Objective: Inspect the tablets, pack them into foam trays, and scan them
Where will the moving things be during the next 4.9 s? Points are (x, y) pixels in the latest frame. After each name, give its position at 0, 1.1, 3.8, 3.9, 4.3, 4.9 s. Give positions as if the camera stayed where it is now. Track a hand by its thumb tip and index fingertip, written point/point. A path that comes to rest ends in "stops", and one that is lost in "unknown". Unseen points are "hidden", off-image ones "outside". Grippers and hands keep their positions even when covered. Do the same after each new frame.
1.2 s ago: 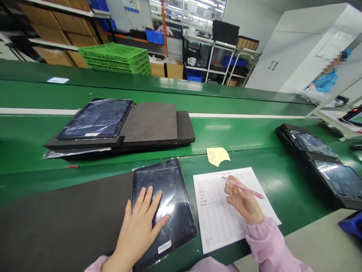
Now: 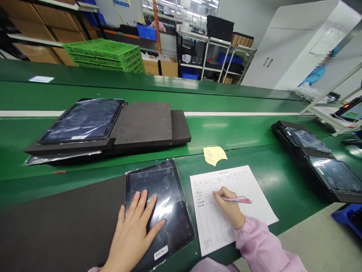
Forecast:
black tablet in wrinkled film: (85, 121) (85, 121) (124, 246) (126, 245) outside (131, 248)
pink pen: (233, 199) (243, 199) hidden hidden hidden hidden
left hand: (161, 218)/(156, 197) (155, 216)/(154, 196) (109, 241)/(144, 217) (110, 242)/(147, 216) unknown

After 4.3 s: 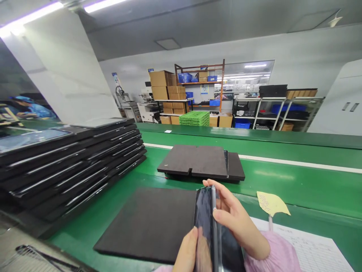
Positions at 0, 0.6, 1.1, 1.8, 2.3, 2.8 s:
black tablet in wrinkled film: (208, 230) (207, 233) (164, 224) (151, 211) stops
pink pen: (270, 224) (270, 224) (270, 224) (270, 231) (292, 228) (288, 240)
right hand: (214, 210)/(207, 182) (214, 210)/(210, 187) (254, 207)/(255, 189) (266, 225)/(263, 213) (288, 225)/(275, 230) (266, 234)/(277, 249)

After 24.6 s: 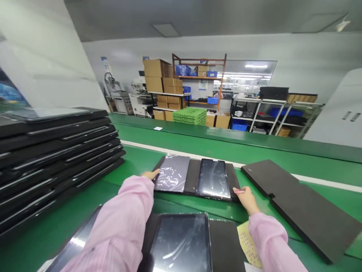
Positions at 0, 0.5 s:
black foam tray: (193, 178) (188, 186)
silver tablet in plastic film: (173, 173) (147, 178)
black glossy tablet: (214, 178) (221, 184)
left hand: (160, 170)/(156, 174) (127, 170)/(123, 184)
right hand: (235, 188)/(240, 189) (256, 194)/(261, 193)

